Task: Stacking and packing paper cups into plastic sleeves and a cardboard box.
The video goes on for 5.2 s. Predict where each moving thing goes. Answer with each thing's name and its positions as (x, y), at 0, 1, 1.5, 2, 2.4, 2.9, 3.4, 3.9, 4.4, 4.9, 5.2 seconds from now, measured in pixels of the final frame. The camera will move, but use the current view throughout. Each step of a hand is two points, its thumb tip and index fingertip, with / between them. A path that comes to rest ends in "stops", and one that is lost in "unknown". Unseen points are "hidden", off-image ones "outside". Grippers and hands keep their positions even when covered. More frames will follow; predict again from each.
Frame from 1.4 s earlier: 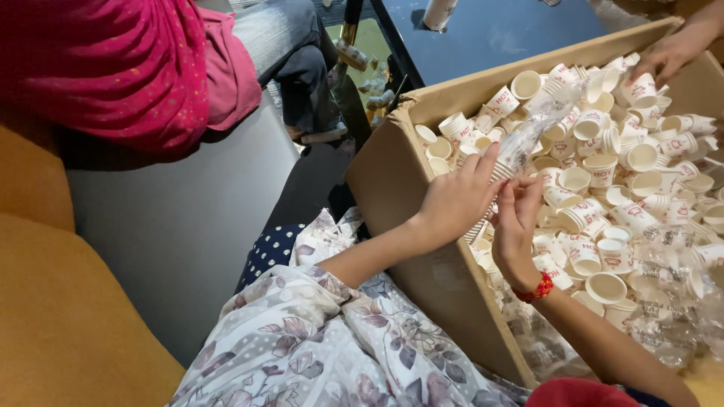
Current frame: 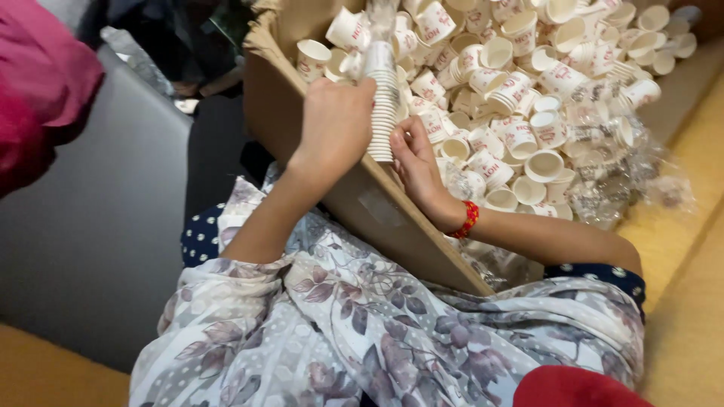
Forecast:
stack of white paper cups: (382, 104) (371, 102) (365, 84) (361, 74) (384, 69) (378, 75) (367, 69) (389, 56) (431, 82) (420, 90) (389, 92)
clear plastic sleeve: (381, 40) (341, 36) (321, 47) (303, 43) (364, 70) (371, 73) (354, 62) (385, 56) (431, 82) (437, 79) (394, 84)
left hand: (371, 100)/(367, 103) (372, 106)/(373, 101) (385, 105)/(386, 105) (393, 86)/(395, 103) (358, 36)/(356, 59) (378, 56)/(376, 80) (384, 57)/(386, 78) (369, 39)/(371, 63) (372, 40)/(370, 41) (420, 145)/(432, 47) (416, 119)/(404, 29)
right hand: (395, 136)/(397, 139) (410, 137)/(359, 80) (422, 122)/(372, 64) (405, 97)/(389, 76) (387, 85)/(415, 51) (378, 112)/(382, 94) (372, 121)/(380, 100) (399, 82)/(403, 74) (441, 72)/(450, 71) (492, 35)/(490, 39) (403, 91)/(412, 67)

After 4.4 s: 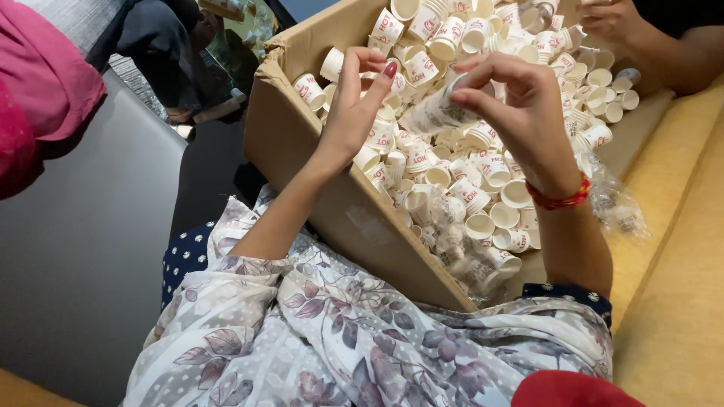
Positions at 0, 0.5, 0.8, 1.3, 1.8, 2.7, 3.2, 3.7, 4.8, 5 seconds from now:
stack of white paper cups: (443, 109) (431, 116) (404, 116) (398, 114) (393, 122) (398, 129) (400, 127) (406, 108) hidden hidden
clear plastic sleeve: (443, 109) (447, 106) (408, 109) (402, 94) (394, 114) (398, 126) (400, 127) (406, 108) hidden hidden
left hand: (388, 72)/(384, 72) (428, 164)/(441, 80) (424, 142)/(417, 64) (401, 139)/(405, 86) (401, 134)/(402, 86) (414, 149)/(419, 92) (421, 154)/(422, 95) (421, 137)/(401, 59) unknown
right hand: (453, 100)/(460, 100) (497, 72)/(494, 75) (419, 115)/(429, 95) (395, 120)/(401, 105) (396, 125)/(398, 100) (403, 114)/(402, 116) (411, 124)/(409, 114) (425, 91)/(416, 80) (367, 215)/(361, 147) (368, 211)/(364, 150)

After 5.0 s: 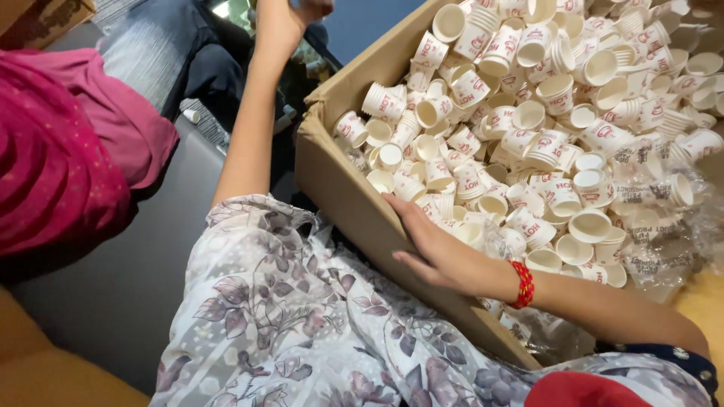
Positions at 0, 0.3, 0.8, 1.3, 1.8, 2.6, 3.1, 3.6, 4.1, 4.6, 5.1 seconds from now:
stack of white paper cups: hidden outside (315, 14) stops
clear plastic sleeve: hidden outside (315, 14) stops
stack of white paper cups: hidden hidden hidden hidden hidden hidden hidden hidden hidden (383, 169) (407, 116)
short stack of printed paper cups: (385, 102) (385, 102) (385, 102) (385, 102) (385, 102) (385, 102) (385, 102) (385, 102) (359, 106) (387, 105) (452, 105)
left hand: (328, 7)/outside (348, 0)/outside outside (312, 106)/(272, 48) (287, 199)/(277, 181) (338, 135)/(337, 120) (447, 121)/(463, 102) (385, 157)/(388, 133) (376, 159)/(386, 160) (381, 163)/(390, 159) (398, 119)/(414, 107)
right hand: (395, 255)/(387, 194) (396, 262)/(387, 201) (392, 264)/(391, 195) (551, 298)/(620, 220) (484, 308)/(507, 275) (539, 287)/(559, 269) (553, 257)/(565, 236) unknown

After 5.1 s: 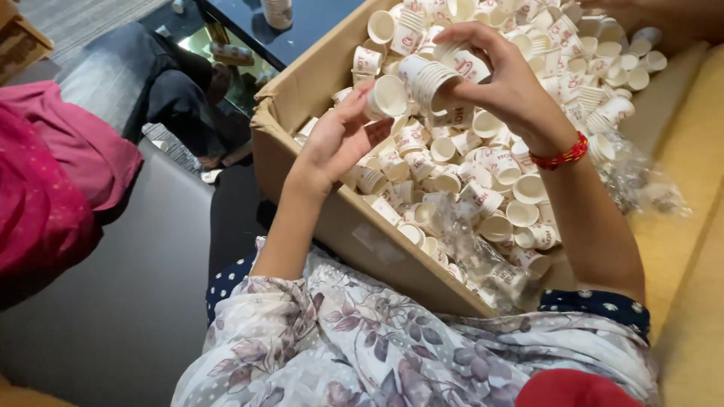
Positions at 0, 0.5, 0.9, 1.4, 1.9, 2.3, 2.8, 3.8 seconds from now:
stack of white paper cups: (385, 98) (401, 138) (392, 123) (379, 109) (379, 118) (397, 153) (392, 134) (412, 153)
short stack of printed paper cups: (430, 83) (422, 135) hidden hidden hidden hidden hidden hidden
small bunch of printed paper cups: hidden hidden hidden hidden hidden hidden (448, 94) (415, 112)
left hand: (375, 101)/(390, 89) (403, 141)/(412, 118) (413, 153)/(403, 97) (391, 148)/(366, 62) (395, 144)/(379, 86) (395, 176)/(403, 122) (391, 162)/(392, 94) (404, 186)/(433, 121)
right hand: (456, 94)/(441, 43) (426, 124)/(401, 81) (417, 104)/(408, 64) (369, 144)/(381, 72) (410, 108)/(418, 82) (403, 147)/(398, 122) (448, 91)/(430, 74) (427, 137)/(406, 116)

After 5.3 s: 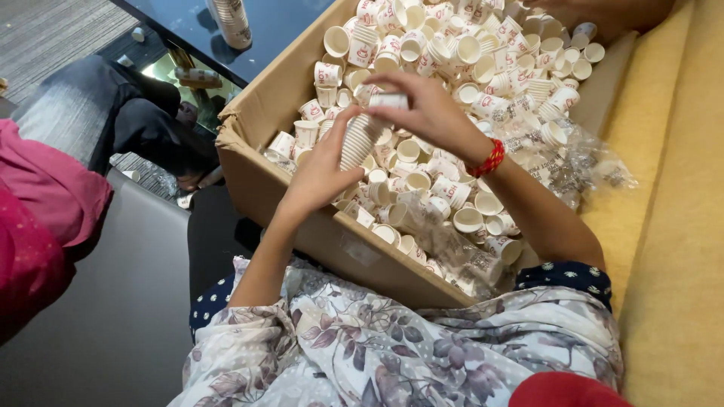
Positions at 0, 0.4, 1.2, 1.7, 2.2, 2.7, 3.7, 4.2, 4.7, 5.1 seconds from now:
stack of white paper cups: (360, 138) (355, 127) (365, 147) (368, 149) (369, 146) (358, 131) (371, 144) (372, 147) (384, 155) (346, 114)
small bunch of printed paper cups: hidden hidden (399, 115) (394, 122) (388, 94) (411, 87) (433, 130) (437, 100) (431, 112) hidden
left hand: (360, 173)/(359, 108) (362, 165)/(347, 90) (362, 183)/(360, 111) (365, 182)/(369, 114) (367, 183)/(367, 107) (366, 169)/(347, 93) (367, 186)/(367, 108) (368, 188)/(370, 110) (370, 191)/(378, 117) (362, 153)/(325, 88)
right hand: (370, 114)/(365, 84) (372, 94)/(370, 112) (401, 121)/(405, 116) (388, 127)/(380, 124) (392, 106)/(399, 82) (405, 103)/(402, 83) (408, 134)/(392, 141) (427, 63)/(414, 85) (421, 80)/(394, 101) (417, 85)/(413, 92)

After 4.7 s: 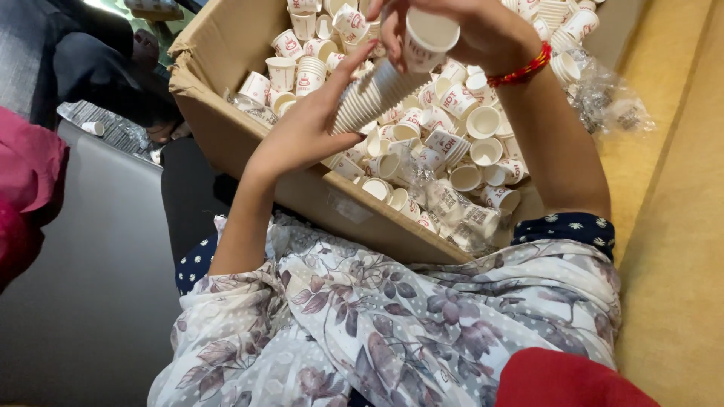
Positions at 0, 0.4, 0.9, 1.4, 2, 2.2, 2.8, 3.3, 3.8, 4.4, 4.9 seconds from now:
stack of white paper cups: (373, 95) (325, 44) (329, 29) (326, 29) (325, 27) (324, 28) (320, 27) (335, 34) (337, 32) (282, 15) outside
clear plastic sleeve: (441, 198) (441, 198) (437, 193) (388, 113) (357, 105) (356, 111) (324, 101) (321, 82) (315, 82) (250, 13) hidden
left hand: (358, 139)/(364, 46) (347, 94)/(296, 8) (348, 85)/outside (347, 87)/outside (345, 86)/outside (343, 86)/outside (347, 86)/outside (346, 96)/outside (348, 90)/outside (311, 69)/outside (168, 13)/outside
right hand: outside/(383, 24) (409, 6)/(405, 15) (401, 152)/(376, 140) (386, 35)/(377, 19) (371, 120)/(352, 94) (366, 95)/(349, 72) (360, 36)/(353, 26) (347, 76)/(336, 43) (349, 52)/(340, 27) outside (262, 67)/(247, 42)

